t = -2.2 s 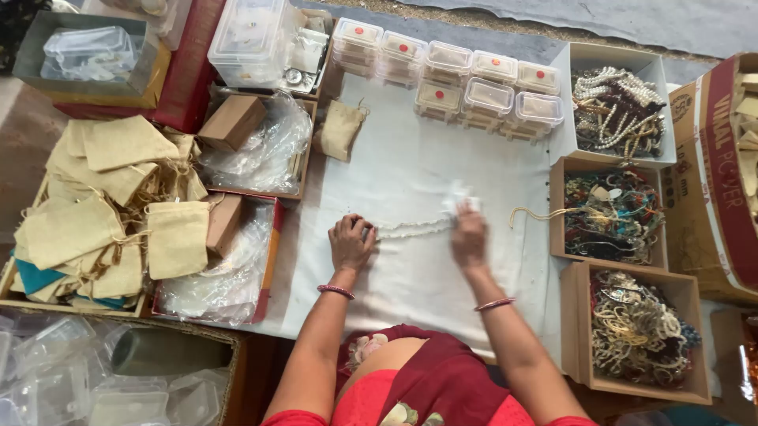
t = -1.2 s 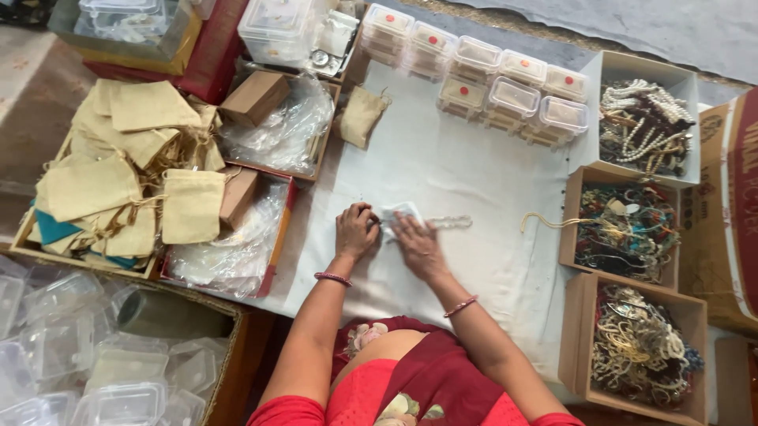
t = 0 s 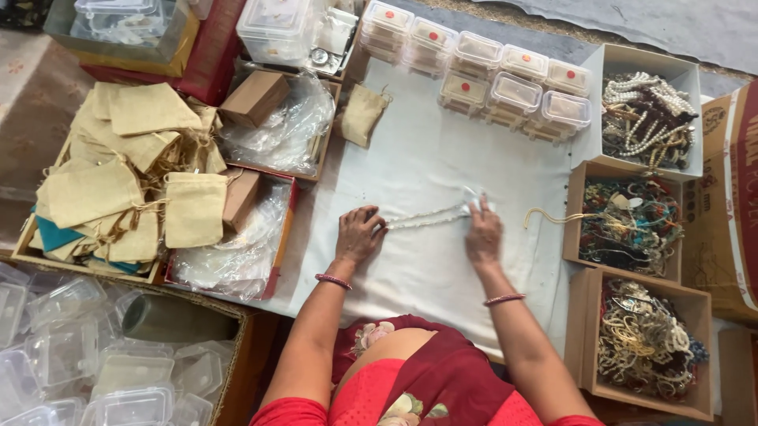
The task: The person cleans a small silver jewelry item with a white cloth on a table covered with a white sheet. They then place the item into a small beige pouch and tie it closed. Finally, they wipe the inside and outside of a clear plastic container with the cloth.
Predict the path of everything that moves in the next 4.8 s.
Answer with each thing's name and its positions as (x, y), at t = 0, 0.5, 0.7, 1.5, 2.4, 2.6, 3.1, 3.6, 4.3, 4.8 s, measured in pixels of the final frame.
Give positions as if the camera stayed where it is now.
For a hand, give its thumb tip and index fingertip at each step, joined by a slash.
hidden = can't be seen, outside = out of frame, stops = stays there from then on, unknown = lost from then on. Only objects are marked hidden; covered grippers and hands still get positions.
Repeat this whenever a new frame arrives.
white cloth: (475, 201) (462, 206) (497, 202) (456, 197) (415, 209) (473, 202) (414, 211) (442, 198) (523, 213) (525, 234)
silver chain necklace: (424, 219) (419, 220) (432, 217) (417, 219) (447, 213) (423, 218) (449, 214) (414, 217) (428, 221) (438, 223)
left hand: (387, 231)/(382, 223) (387, 229)/(384, 224) (387, 229)/(384, 224) (385, 228)/(388, 221) (386, 234)/(389, 223) (386, 233)/(390, 222) (385, 230)/(387, 216) (387, 230)/(388, 217) (391, 221)/(378, 214) (434, 209)/(427, 210)
right hand: (478, 221)/(470, 202) (468, 230)/(451, 206) (493, 220)/(484, 196) (445, 211)/(444, 197) (421, 234)/(406, 213) (477, 227)/(466, 204) (425, 236)/(404, 218) (435, 211)/(424, 200) (500, 222)/(500, 201) (440, 217)/(440, 208)

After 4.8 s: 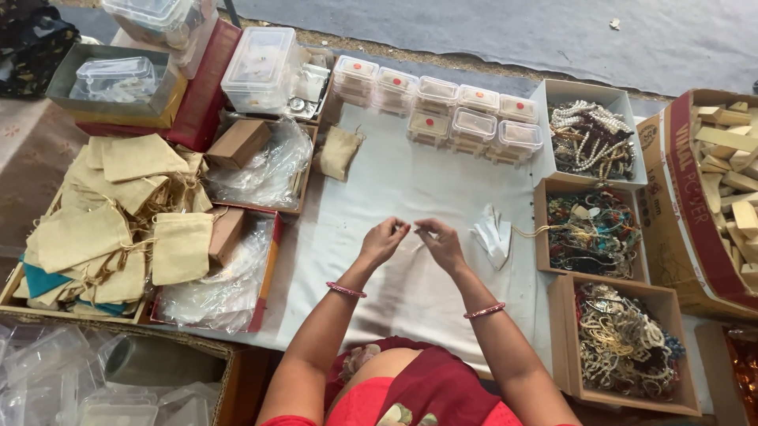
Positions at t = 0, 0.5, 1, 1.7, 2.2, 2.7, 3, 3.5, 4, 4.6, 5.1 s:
silver chain necklace: (413, 239) (404, 245) (402, 236) (404, 230) (411, 238) (407, 242) (399, 232) (399, 227) (406, 238) (417, 245) (412, 248)
left hand: (408, 226)/(403, 228) (407, 224)/(403, 245) (405, 242)/(400, 224) (403, 238)/(403, 221) (412, 242)/(410, 245) (410, 230)/(412, 233) (399, 223)/(401, 226) (405, 230)/(398, 231) (409, 237)/(400, 239) (420, 257)/(417, 245) (402, 248)/(407, 239)
right hand: (415, 233)/(414, 224) (407, 250)/(407, 245) (407, 255)/(405, 252) (402, 248)/(403, 241) (418, 233)/(420, 228) (424, 227)/(406, 234) (408, 239)/(408, 232) (407, 241)/(416, 224) (408, 242)/(408, 234) (427, 235)/(409, 229) (421, 236)/(402, 231)

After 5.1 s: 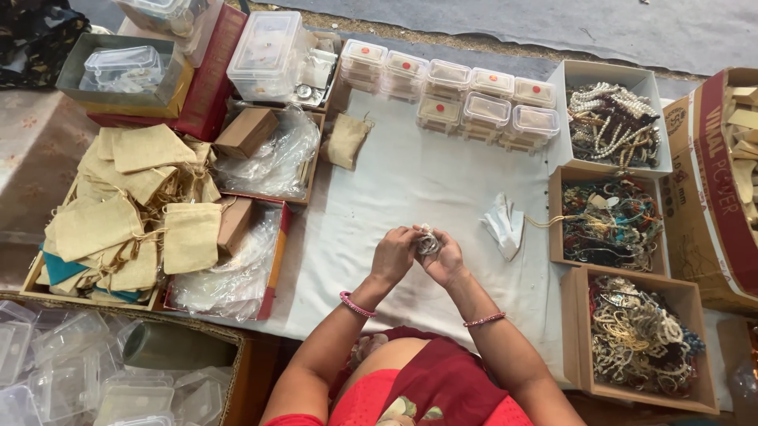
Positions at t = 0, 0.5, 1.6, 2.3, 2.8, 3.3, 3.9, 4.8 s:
silver chain necklace: (426, 243) (434, 247) (427, 252) (423, 253) (423, 252) (423, 253) (434, 259) (426, 264)
small clear plastic bag: hidden hidden hidden hidden (242, 236) (275, 215) (397, 248) (408, 244)
left hand: (416, 242)/(421, 233) (396, 243)/(392, 227) (266, 243)/(253, 230) (246, 248)/(238, 238) (241, 236)/(235, 240) (282, 220)/(278, 222) (381, 245)/(388, 237) (412, 250)/(410, 250)
right hand: (436, 230)/(417, 225) (442, 233)/(425, 229) (434, 236)/(418, 237) (429, 239)/(413, 239) (429, 238)/(413, 239) (431, 237)/(415, 238) (443, 242)/(427, 242) (427, 246)/(422, 244)

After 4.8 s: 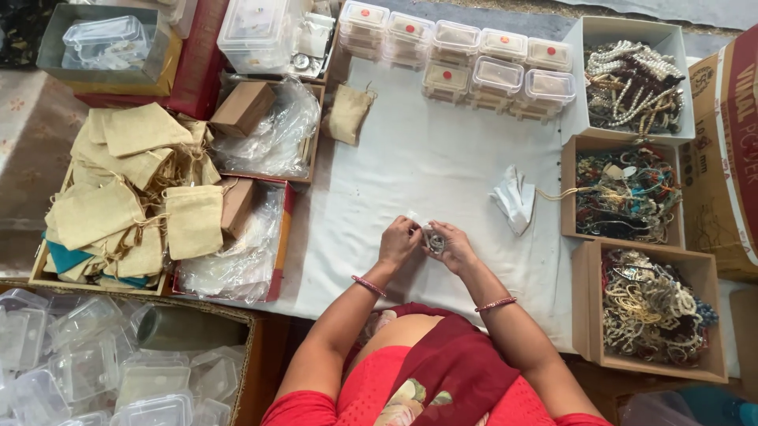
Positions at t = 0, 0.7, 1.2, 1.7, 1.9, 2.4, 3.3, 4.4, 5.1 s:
silver chain necklace: (435, 243) (434, 246) (435, 249) (435, 246) (435, 246) (438, 245) (434, 243) (440, 246) (440, 228)
small clear plastic bag: (416, 222) (421, 222) (423, 226) (420, 228) (424, 229) (426, 232) (423, 222) (432, 233) (419, 233)
left hand: (420, 229)/(418, 229) (423, 228)/(421, 228) (431, 226)/(424, 224) (421, 227)/(421, 215) (423, 229)/(422, 220) (424, 227)/(427, 222) (423, 225)/(423, 214) (440, 271)/(446, 213) (424, 239)/(419, 221)

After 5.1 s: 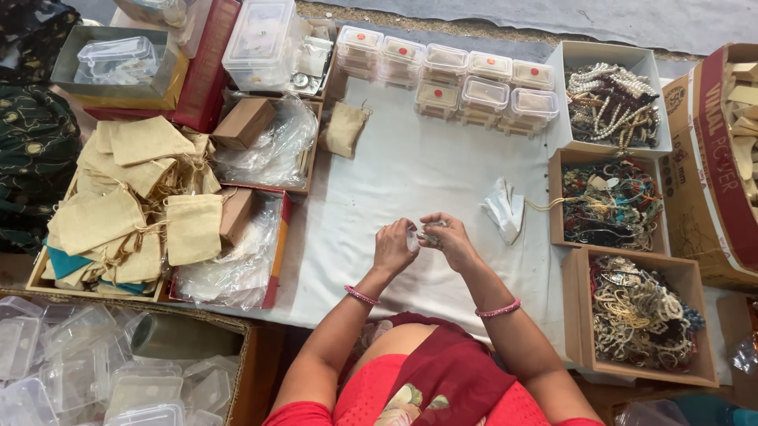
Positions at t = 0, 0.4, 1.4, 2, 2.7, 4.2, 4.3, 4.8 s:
silver chain necklace: (432, 234) (417, 239) (415, 240) (414, 234) (412, 229) (426, 232) (429, 228) (446, 230)
small clear plastic bag: (412, 239) (415, 241) (413, 240) (413, 234) (412, 228) (427, 230) (430, 226) (445, 229)
left hand: (417, 245)/(412, 228) (428, 246)/(414, 228) (423, 240)/(421, 211) (418, 235)/(410, 199) (420, 238)/(409, 194) (432, 238)/(422, 202) (430, 233)/(430, 221) (416, 229)/(412, 217)
right hand: (427, 226)/(424, 221) (417, 227)/(416, 225) (416, 237)/(411, 228) (413, 235)/(417, 226) (441, 222)/(444, 206) (436, 237)/(439, 233) (437, 232)/(441, 229) (443, 236)/(448, 234)

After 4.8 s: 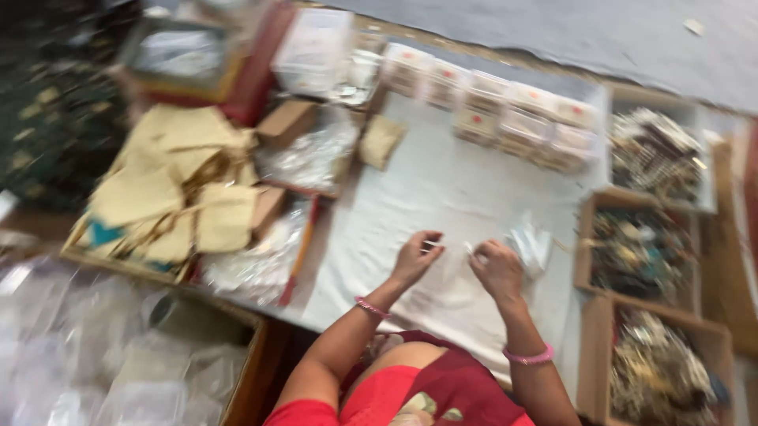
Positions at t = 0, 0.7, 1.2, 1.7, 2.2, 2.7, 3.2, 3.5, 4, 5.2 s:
silver chain necklace: (471, 252) (451, 261) (454, 266) (445, 273) (451, 274) (444, 271) (451, 258) (447, 259) (447, 268) hidden
small clear plastic bag: (470, 251) (450, 260) (454, 265) (444, 272) (450, 271) (444, 268) (451, 258) (447, 258) (447, 267) (443, 258)
beige drawstring pouch: (134, 196) (134, 196) (135, 196) (341, 168) (427, 230) (430, 228) stops
left hand: (442, 247)/(439, 235) (244, 193)/(225, 185) (184, 201)/(162, 196) (363, 188)/(363, 186) (427, 253)/(425, 249) (427, 263)/(432, 252) (433, 268)/(440, 254) (430, 267)/(436, 252) (427, 264)/(437, 242) (426, 256)/(434, 237)
right hand: (468, 258)/(473, 257) (460, 255)/(459, 244) (459, 262)/(458, 256) (449, 271)/(449, 266) (457, 273)/(458, 270) (449, 266)/(454, 266) (441, 261)/(448, 253) (440, 265)/(452, 258) (445, 265)/(454, 258) (441, 274)/(439, 260)

